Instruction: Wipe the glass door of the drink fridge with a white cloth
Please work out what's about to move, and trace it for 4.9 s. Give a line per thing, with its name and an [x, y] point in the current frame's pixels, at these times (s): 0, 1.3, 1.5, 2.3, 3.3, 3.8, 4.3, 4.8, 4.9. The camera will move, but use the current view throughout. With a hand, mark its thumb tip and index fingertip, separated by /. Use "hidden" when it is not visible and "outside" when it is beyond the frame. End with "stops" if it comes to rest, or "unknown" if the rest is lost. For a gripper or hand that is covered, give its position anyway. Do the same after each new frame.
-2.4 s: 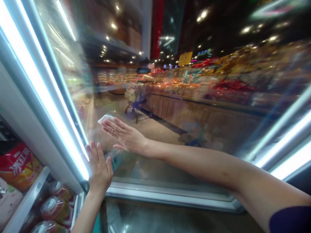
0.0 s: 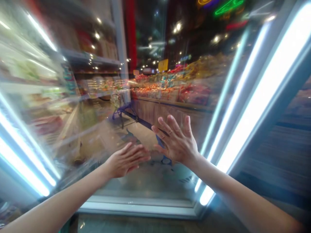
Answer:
white cloth: hidden hidden hidden hidden hidden hidden [84, 79] [127, 55] [123, 38]
left hand: [136, 156]/[146, 147] [114, 145]/[114, 132] [122, 158]/[131, 151] [101, 147]/[96, 135] [70, 149]/[51, 140] [72, 145]/[56, 135] [107, 102]/[99, 62] [141, 100]/[148, 79] [126, 81]/[132, 47]
right hand: [154, 143]/[150, 127] [165, 152]/[167, 140] [160, 150]/[160, 137] [121, 147]/[112, 131] [94, 141]/[81, 124] [92, 142]/[79, 127] [137, 97]/[131, 54] [86, 37]/outside [82, 36]/outside

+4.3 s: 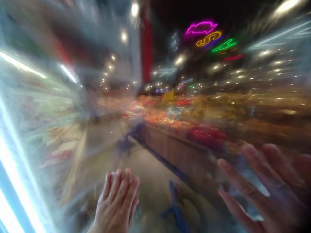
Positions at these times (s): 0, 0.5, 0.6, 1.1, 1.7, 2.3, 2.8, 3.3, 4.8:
white cloth: [116, 176] [155, 147] [156, 144] [263, 99] [283, 2] [121, 112] [85, 74] [66, 22] outside
left hand: [133, 194]/[135, 178] [164, 180]/[173, 162] [152, 169]/[162, 147] [108, 136]/[96, 92] [135, 128]/[127, 94] [83, 100]/[53, 51] [60, 110]/[35, 69] [50, 113]/[24, 77] [192, 85]/[217, 0]
right hand: [169, 203]/[167, 173] [134, 183]/[147, 133] [133, 192]/[145, 138] [217, 128]/[256, 81] [207, 79]/outside [118, 153]/[98, 108] [78, 113]/[60, 77] [49, 81]/[37, 27] [246, 96]/outside

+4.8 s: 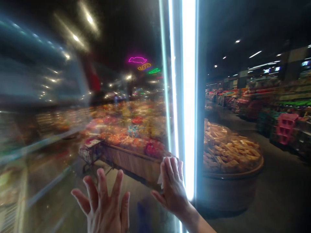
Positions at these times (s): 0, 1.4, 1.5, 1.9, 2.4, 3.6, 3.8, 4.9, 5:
white cloth: [167, 168] [107, 204] [104, 202] [81, 217] outside [57, 93] [87, 91] [34, 68] [10, 65]
left hand: [124, 189]/[121, 173] outside outside outside outside outside [30, 152]/outside outside outside
right hand: [149, 182]/[162, 155] outside/[88, 216] outside/[85, 214] outside outside [64, 154]/[39, 106] [86, 151]/[70, 102] [45, 134]/[14, 66] [32, 142]/outside

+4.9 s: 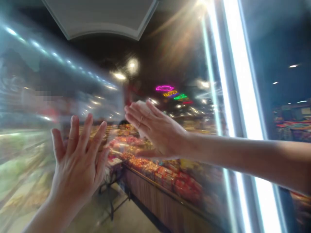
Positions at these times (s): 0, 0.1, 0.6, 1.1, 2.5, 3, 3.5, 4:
white cloth: [139, 107] [131, 106] [102, 101] [60, 138] [179, 74] [197, 98] [163, 59] [85, 92]
left hand: [105, 148]/[107, 122] [98, 150]/[97, 124] [67, 151]/[57, 124] [29, 157]/[13, 129] [135, 122]/[139, 91] [178, 116]/[183, 87] [124, 105]/[119, 81] [66, 115]/[62, 91]
right hand: [135, 150]/[127, 105] [126, 153]/[114, 109] [91, 150]/[84, 104] [51, 191]/[42, 143] [163, 113]/[168, 72] [191, 135]/[194, 92] [144, 98]/[150, 63] [86, 129]/[80, 85]

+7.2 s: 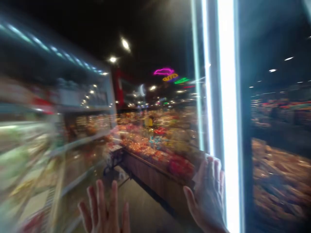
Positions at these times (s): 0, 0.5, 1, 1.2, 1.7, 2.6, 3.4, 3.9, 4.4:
white cloth: [206, 166] [136, 156] [2, 104] outside outside [23, 75] [169, 7] [94, 75] [42, 118]
left hand: [119, 203]/[112, 185] [72, 219]/[65, 197] [28, 187]/[8, 169] [12, 164]/outside outside [46, 131]/[2, 99] [127, 116]/[107, 74] [95, 130]/[73, 98] [42, 147]/[9, 121]
right hand: [184, 183]/[205, 164] [116, 186]/[126, 162] [13, 155]/outside [14, 144]/outside outside [39, 118]/[25, 75] [148, 54]/[158, 12] [106, 124]/[91, 78] [64, 157]/[35, 118]

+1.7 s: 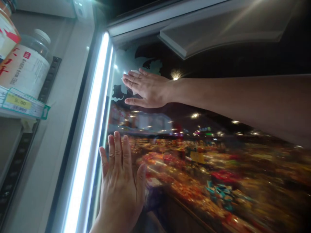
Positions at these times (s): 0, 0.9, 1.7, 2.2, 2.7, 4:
white cloth: [131, 75] [199, 98] outside [296, 96] [197, 142] [114, 129]
left hand: [140, 165]/[128, 139] [219, 162]/[205, 120] outside outside/[304, 126] [201, 182]/[187, 143] outside/[118, 216]
right hand: [122, 113]/[120, 87] [220, 145]/[183, 99] outside outside/[273, 101] [236, 210]/[193, 142] [112, 174]/[101, 142]

